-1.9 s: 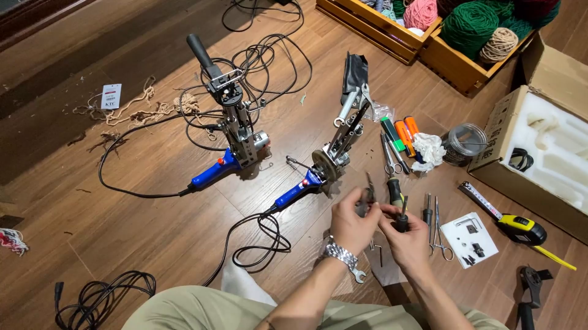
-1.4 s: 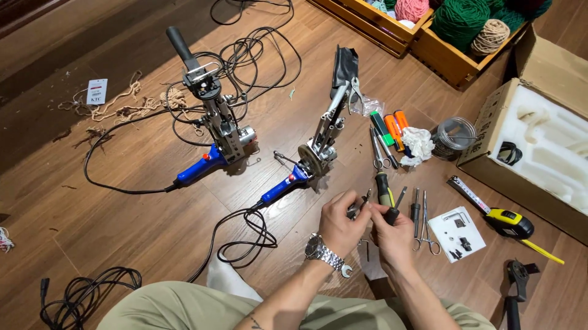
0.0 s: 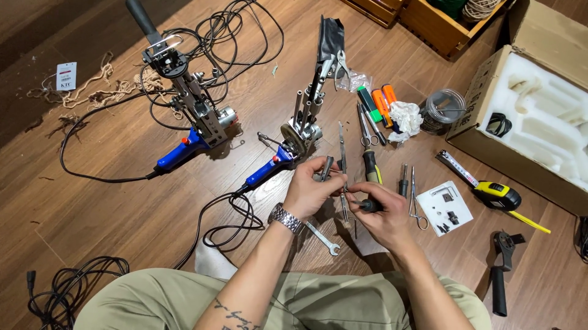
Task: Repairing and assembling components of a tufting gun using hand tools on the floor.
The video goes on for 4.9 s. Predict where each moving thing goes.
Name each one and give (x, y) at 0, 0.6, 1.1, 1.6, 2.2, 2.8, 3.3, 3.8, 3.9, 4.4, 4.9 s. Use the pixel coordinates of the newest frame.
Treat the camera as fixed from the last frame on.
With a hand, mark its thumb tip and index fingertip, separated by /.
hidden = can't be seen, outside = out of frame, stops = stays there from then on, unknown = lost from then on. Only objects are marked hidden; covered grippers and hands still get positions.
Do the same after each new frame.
small black screwdriver: (366, 205) (356, 211) (367, 205) (373, 204) (376, 203) (376, 205) (380, 194) (382, 189) (385, 184) (355, 192) (355, 199)
silver metal slider block: (326, 169) (326, 169) (325, 169) (321, 167) (322, 169) (323, 170) (326, 171) (323, 173) (323, 173) (320, 192) (321, 196)
thin pointed metal scissor blade: (343, 160) (344, 159) (337, 158) (335, 160) (331, 159) (332, 155) (337, 162) (335, 161) (335, 162) (330, 183) (330, 191)
left hand: (343, 176)/(338, 168) (346, 179)/(337, 174) (347, 173)/(338, 171) (348, 171)/(343, 167) (348, 173)/(342, 169) (349, 174)/(343, 168) (349, 173)/(341, 172) (347, 173)/(337, 172) (346, 175)/(336, 174) (332, 196)/(327, 191) (332, 203)/(329, 201)
right hand: (347, 194)/(347, 189) (346, 196)/(347, 193) (356, 186)/(360, 182) (355, 184)/(358, 179) (357, 183)/(362, 179) (350, 189)/(363, 176) (351, 187)/(361, 176) (351, 191)/(356, 177) (361, 186)/(363, 178) (353, 199)/(356, 193) (355, 207)/(361, 201)

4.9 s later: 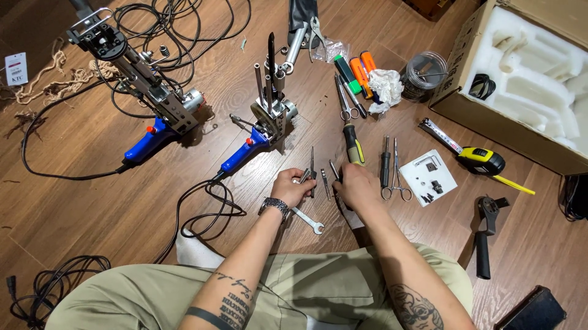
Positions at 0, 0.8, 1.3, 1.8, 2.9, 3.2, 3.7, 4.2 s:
small black screwdriver: (337, 176) (345, 188) stops
silver metal slider block: (303, 176) (303, 171) (311, 175) (314, 178) (314, 166) (316, 165) (318, 167) (326, 176)
thin pointed metal scissor blade: (312, 170) hidden hidden (310, 148) stops
flat slotted metal bar: (325, 183) (332, 153) (327, 153) (325, 160) (331, 155) (334, 158) (340, 157) (339, 162)
left hand: (315, 182)/(312, 180) (291, 143)/(313, 153) (305, 146)/(324, 158) (317, 154)/(331, 163) (330, 167)/(333, 157) (330, 165)/(336, 155) (337, 170)/(339, 158) (325, 178)/(341, 159)
right hand: (338, 184)/(345, 177) (329, 159)/(332, 141) (332, 151)/(336, 132) (334, 148)/(334, 133) (341, 150)/(345, 136) (349, 160)/(360, 149) (351, 154)/(361, 139) (350, 156)/(358, 140)

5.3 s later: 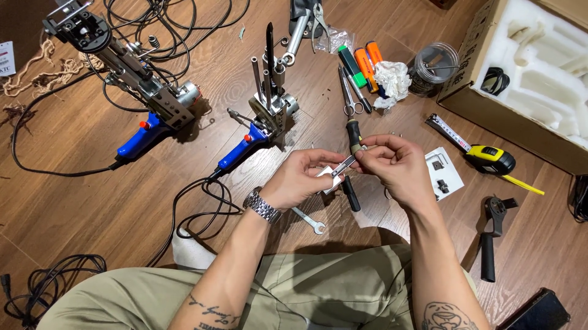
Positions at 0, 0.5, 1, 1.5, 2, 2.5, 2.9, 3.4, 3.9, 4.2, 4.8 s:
silver metal slider block: (330, 178) (330, 178) (330, 178) (329, 177) (326, 173) (336, 159) (340, 165) (347, 181) (350, 177) (351, 177) (345, 173)
flat slotted metal bar: (344, 165) (344, 165) (344, 165) (344, 166) (342, 167) (355, 153) (362, 148) (366, 157) (369, 155) (366, 155) (358, 149)
left hand: (333, 183)/(343, 157) (333, 182)/(343, 156) (335, 180)/(345, 154) (334, 180)/(344, 154) (346, 184)/(345, 154) (346, 171)/(348, 160) (351, 170)/(349, 156) (348, 170)/(356, 169) (353, 168)/(356, 164) (349, 183)/(355, 167) (344, 183)/(349, 161)
right hand: (355, 155)/(360, 142) (355, 157)/(361, 144) (357, 156)/(360, 140) (357, 157)/(355, 142) (354, 160)/(355, 151) (367, 149)/(368, 143) (378, 147)/(373, 138) (382, 150)/(377, 149) (377, 155)/(379, 148) (373, 154)/(374, 147) (438, 175)/(439, 168)

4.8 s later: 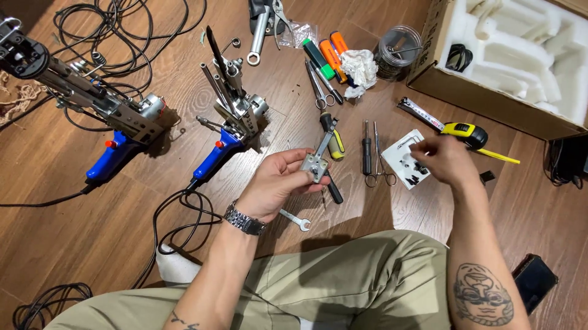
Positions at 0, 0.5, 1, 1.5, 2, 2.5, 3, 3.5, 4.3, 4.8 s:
silver metal slider block: (314, 168) (312, 164) (312, 164) (316, 167) (312, 168) (311, 167) (313, 169) (316, 172) (303, 158) (288, 151)
flat slotted metal bar: (324, 142) (322, 136) (323, 137) (330, 142) (330, 144) (330, 145) (332, 146) (341, 150) (311, 132) (294, 124)
left hand: (314, 178)/(318, 155) (312, 173)/(317, 150) (315, 176)/(317, 150) (319, 180)/(320, 153) (318, 180)/(319, 154) (314, 179)/(317, 154) (317, 181)/(319, 155) (319, 188)/(326, 160) (304, 169)/(307, 146) (290, 160)/(290, 137)
right hand: (411, 158)/(412, 151) (400, 164)/(401, 162) (340, 162)/(339, 150) (327, 159)/(324, 150) (325, 160)/(336, 144) (325, 161)/(349, 151) (329, 161)/(356, 152) (331, 165)/(355, 147) (344, 164)/(351, 158) (366, 150)/(369, 150)

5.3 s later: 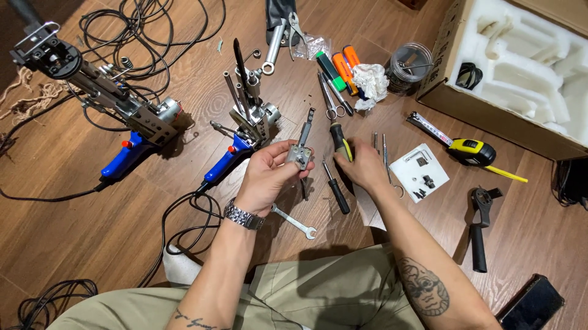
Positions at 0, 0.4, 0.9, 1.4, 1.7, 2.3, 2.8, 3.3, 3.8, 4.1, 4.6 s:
large yellow and black screwdriver: (337, 133) (375, 145) (396, 199) (393, 200) (393, 201) (392, 210) (396, 210) (400, 209) (406, 209) stops
silver metal slider block: (300, 157) (292, 151) (290, 149) (292, 149) (292, 149) (290, 151) (289, 151) (295, 154) (337, 190) (348, 204) (352, 213)
flat slotted metal bar: (306, 131) (298, 124) (297, 121) (299, 120) (301, 120) (306, 124) (308, 123) (315, 123) (374, 166) (379, 192) (378, 202)
left hand: (301, 167)/(302, 144) (295, 162)/(292, 136) (300, 161)/(292, 134) (302, 162)/(294, 133) (304, 162)/(295, 134) (297, 161)/(295, 134) (294, 164)/(294, 136) (304, 168)/(302, 140) (355, 204)/(349, 178) (368, 221)/(344, 179) (369, 231)/(349, 190)
right hand: (336, 154)/(348, 143) (395, 180)/(401, 151) (421, 226)/(425, 207) (420, 228)/(424, 209) (421, 230)/(423, 211) (413, 243)/(421, 209) (422, 246)/(435, 221) (442, 228)/(423, 217) (427, 215)/(403, 202) (424, 216)/(399, 197) (431, 205)/(404, 214)

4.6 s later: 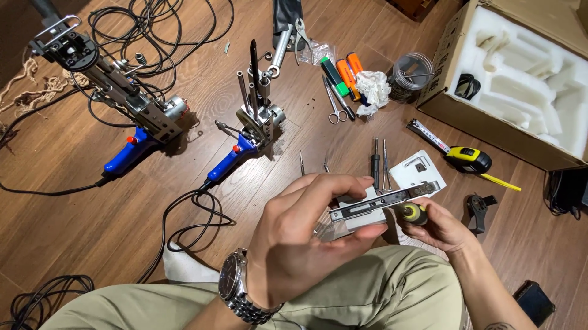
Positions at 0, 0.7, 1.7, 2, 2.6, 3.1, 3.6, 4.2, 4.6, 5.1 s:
large yellow and black screwdriver: (411, 213) (417, 216) (417, 228) (418, 229) (419, 230) (413, 228) (410, 225) (409, 223) (410, 221) (404, 207)
silver metal slider block: (362, 210) (364, 212) (369, 222) (371, 224) (374, 225) (365, 220) (354, 210) (349, 207) (347, 200) (320, 167)
flat slotted metal bar: (388, 200) (390, 203) (394, 209) (402, 206) (399, 211) (382, 199) (378, 188) (372, 186) (366, 178) (325, 145)
left hand: (378, 228)/(360, 188) (379, 232)/(364, 195) (382, 234)/(376, 200) (389, 234)/(383, 213) (389, 235)/(381, 206) (389, 234)/(388, 204) (383, 215)/(389, 188) (375, 215)/(378, 182) (373, 211)/(368, 177) (323, 168)/(322, 149)
right hand: (429, 209)/(403, 218) (429, 199)/(408, 224) (430, 219)/(405, 220) (422, 218)/(410, 233) (440, 236)/(407, 237) (432, 230)/(411, 230) (429, 227)/(407, 227) (423, 223)/(404, 225) (424, 222)/(406, 224) (424, 221)/(400, 211)

